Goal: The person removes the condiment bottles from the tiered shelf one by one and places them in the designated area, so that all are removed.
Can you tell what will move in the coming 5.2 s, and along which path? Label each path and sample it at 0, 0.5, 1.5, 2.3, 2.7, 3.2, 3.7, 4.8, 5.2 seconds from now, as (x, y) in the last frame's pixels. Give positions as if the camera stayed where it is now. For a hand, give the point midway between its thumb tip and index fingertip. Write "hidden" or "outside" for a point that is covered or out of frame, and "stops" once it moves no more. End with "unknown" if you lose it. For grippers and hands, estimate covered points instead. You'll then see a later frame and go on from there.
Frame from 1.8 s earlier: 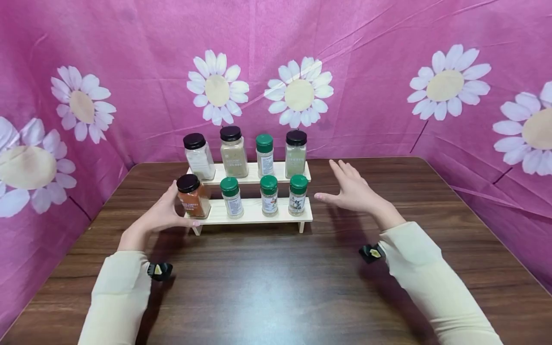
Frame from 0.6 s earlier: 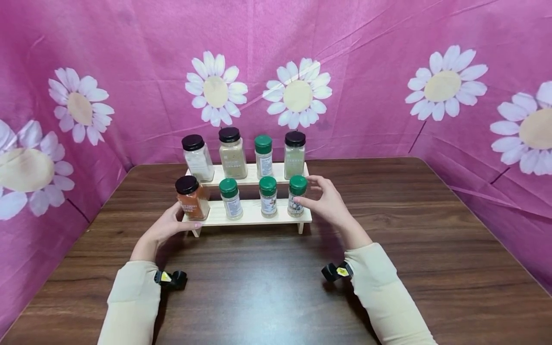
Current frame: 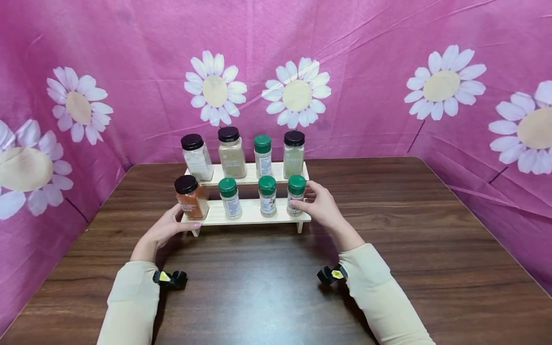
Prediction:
small green-capped spice bottle with dark-printed label: (296, 195) (296, 194) (297, 194) (318, 188) (334, 187) (344, 184) (339, 178) (337, 163) (335, 159)
right hand: (298, 196) (299, 194) (301, 192) (324, 187) (339, 186) (350, 182) (346, 175) (344, 159) (344, 156)

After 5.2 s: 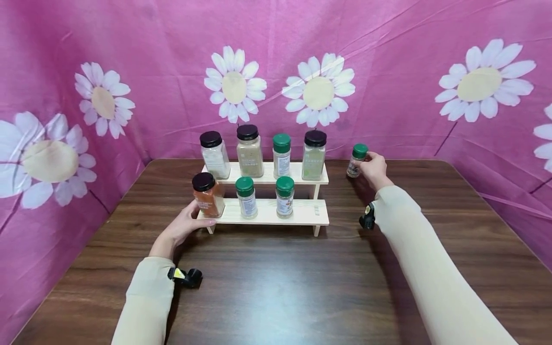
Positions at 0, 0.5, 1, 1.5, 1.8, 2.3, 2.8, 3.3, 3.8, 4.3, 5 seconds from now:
right hand: (366, 157) (363, 161) (363, 165) (367, 170) (372, 174) (371, 183) (361, 193) (346, 199) (325, 203) (306, 204) (290, 200)

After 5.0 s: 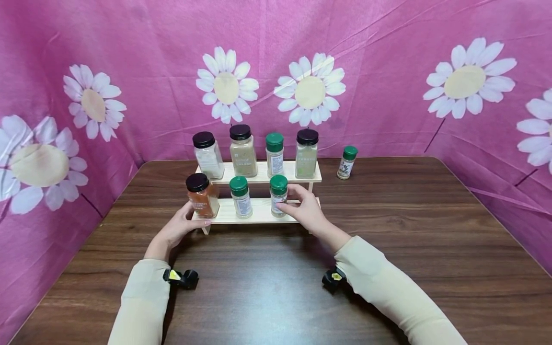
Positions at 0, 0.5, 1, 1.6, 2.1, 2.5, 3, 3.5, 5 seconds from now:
small green-capped spice bottle with picture label: (279, 196) (278, 196) (288, 197) (323, 197) (353, 190) (367, 183) (376, 175) (379, 169) (375, 164)
right hand: (283, 198) (282, 197) (292, 199) (329, 198) (360, 191) (374, 184) (386, 173) (390, 168) (384, 163)

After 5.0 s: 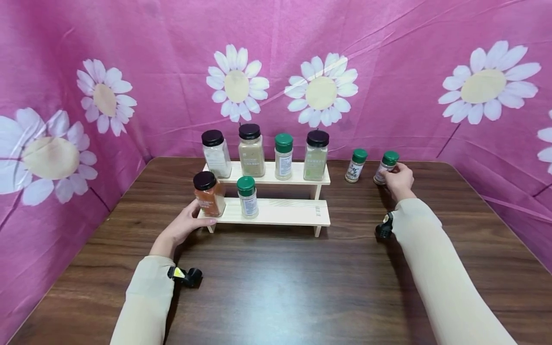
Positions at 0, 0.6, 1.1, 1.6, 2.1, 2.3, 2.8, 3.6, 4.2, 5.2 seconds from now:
right hand: (395, 167) (398, 169) (402, 176) (396, 180) (378, 186) (370, 188) (346, 197) (298, 207) (274, 206) (250, 199)

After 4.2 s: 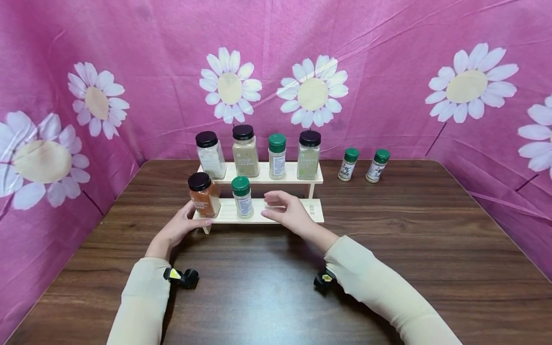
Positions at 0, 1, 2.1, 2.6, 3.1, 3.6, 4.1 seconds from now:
small green-capped spice bottle with white text label: (242, 196) (243, 196) (279, 199) (324, 199) (359, 196) (382, 191) (400, 182)
right hand: (268, 205) (245, 199) (282, 201) (328, 202) (365, 197) (388, 191) (408, 180)

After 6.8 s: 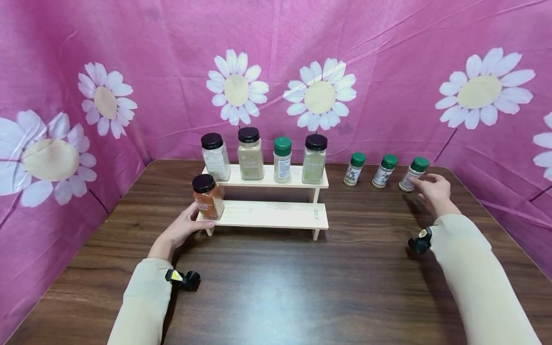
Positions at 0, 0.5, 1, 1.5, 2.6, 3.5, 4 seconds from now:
right hand: (424, 176) (422, 185) (402, 190) (377, 199) (302, 214) (247, 208) (229, 205)

